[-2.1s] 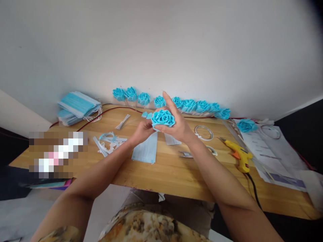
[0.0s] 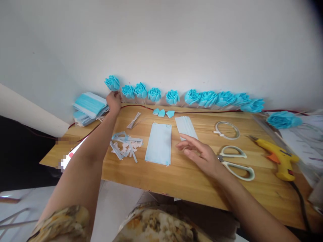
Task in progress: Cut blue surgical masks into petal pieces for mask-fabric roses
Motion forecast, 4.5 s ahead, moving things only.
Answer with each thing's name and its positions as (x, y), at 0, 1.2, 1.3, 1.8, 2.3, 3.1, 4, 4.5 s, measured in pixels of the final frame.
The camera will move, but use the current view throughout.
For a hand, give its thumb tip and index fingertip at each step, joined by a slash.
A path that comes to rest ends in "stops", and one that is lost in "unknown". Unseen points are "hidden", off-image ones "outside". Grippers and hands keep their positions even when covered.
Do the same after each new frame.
left hand: (119, 94)/(121, 94) (129, 101)/(130, 93) (130, 101)/(129, 92) (131, 100)/(129, 88) unknown
right hand: (183, 150)/(176, 136) (183, 150)/(176, 138) (184, 150)/(176, 138) (184, 150)/(176, 138) (189, 146)/(181, 144) (167, 140)/(163, 141) (205, 194)/(197, 188) (208, 190)/(199, 184)

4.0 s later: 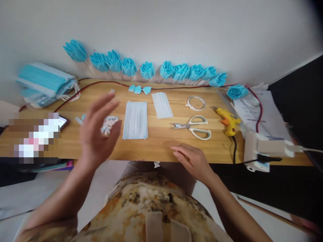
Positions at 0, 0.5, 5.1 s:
left hand: (121, 123)/(116, 104) (112, 130)/(117, 115) (94, 125)/(91, 100)
right hand: (172, 153)/(167, 151) (174, 150)/(169, 147) (200, 108)/(198, 109)

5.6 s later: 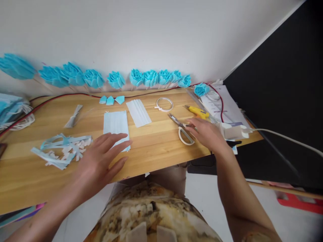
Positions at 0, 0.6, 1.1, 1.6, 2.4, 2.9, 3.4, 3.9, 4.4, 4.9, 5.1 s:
yellow hot glue gun: (199, 113) (201, 114) (193, 107) stops
white power strip with plugs: (230, 134) (230, 134) (230, 134) (234, 138) (239, 143) (240, 142) (239, 134) (238, 130) stops
left hand: (124, 154)/(131, 143) (156, 161)/(163, 154) (153, 156)/(161, 151) (148, 157)/(158, 152) (144, 162)/(154, 156) (143, 162)/(153, 155) (142, 160)/(153, 153) (142, 157)/(151, 151) (148, 137)/(152, 132) (143, 130)/(146, 129) (133, 122)/(136, 121)
right hand: (188, 126)/(185, 121) (202, 127)/(200, 120) (195, 119)/(194, 112) (207, 131)/(218, 123) (243, 157)/(274, 159) (229, 149)/(259, 146) (230, 142)/(256, 137) (247, 154)/(251, 149) (208, 90)/(212, 81) (201, 92)/(207, 80) (197, 89)/(201, 77)

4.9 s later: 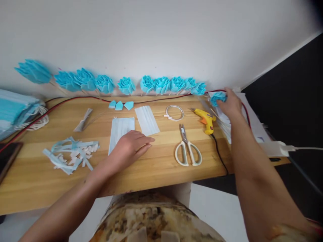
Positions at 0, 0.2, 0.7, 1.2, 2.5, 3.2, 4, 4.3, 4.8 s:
trimmed white-and-blue mask sheet: (147, 120) (147, 120) (147, 120) (148, 121) (145, 126) (146, 127) (148, 131) (146, 139) (138, 133)
left hand: (150, 143)/(153, 141) (140, 134)/(144, 132) (129, 132)/(135, 133) (141, 124)/(144, 130) (135, 124)/(136, 118) (136, 122)/(134, 129) (136, 123)/(134, 134) (139, 123)/(135, 134) (126, 118)/(131, 128)
right hand: (216, 102)/(224, 89) (213, 99)/(219, 86) (159, 121)/(155, 118) (155, 125)/(154, 126) (155, 125)/(160, 128) (159, 120)/(161, 126) (159, 121)/(159, 126) (157, 122)/(167, 133) (154, 126)/(151, 132)

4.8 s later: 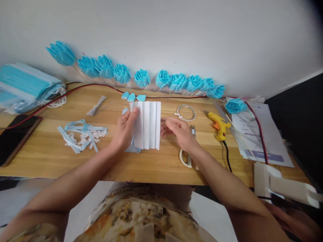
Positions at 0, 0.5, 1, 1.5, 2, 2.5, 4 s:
trimmed white-and-blue mask sheet: (147, 125) (152, 122) (156, 114) (156, 124) (156, 121) (153, 122) (164, 123)
left hand: (139, 107)/(141, 119) (139, 105)/(148, 114) (146, 113)/(144, 112) (140, 115)/(142, 114) (148, 116)/(144, 107) (144, 112)/(140, 99) unknown
right hand: (165, 120)/(160, 127) (161, 124)/(166, 132) (170, 115)/(172, 123) (172, 119)/(171, 119) (169, 117)/(170, 106) (164, 123)/(163, 108) (175, 106)/(174, 112)

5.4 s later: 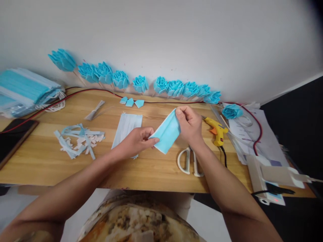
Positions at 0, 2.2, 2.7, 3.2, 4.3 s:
small bundle of white nose wires: (94, 110) (95, 98) hidden hidden (91, 105)
left hand: (161, 140)/(150, 142) (96, 101)/(94, 98) unknown
right hand: (176, 110)/(175, 116) (170, 117)/(169, 122) stops

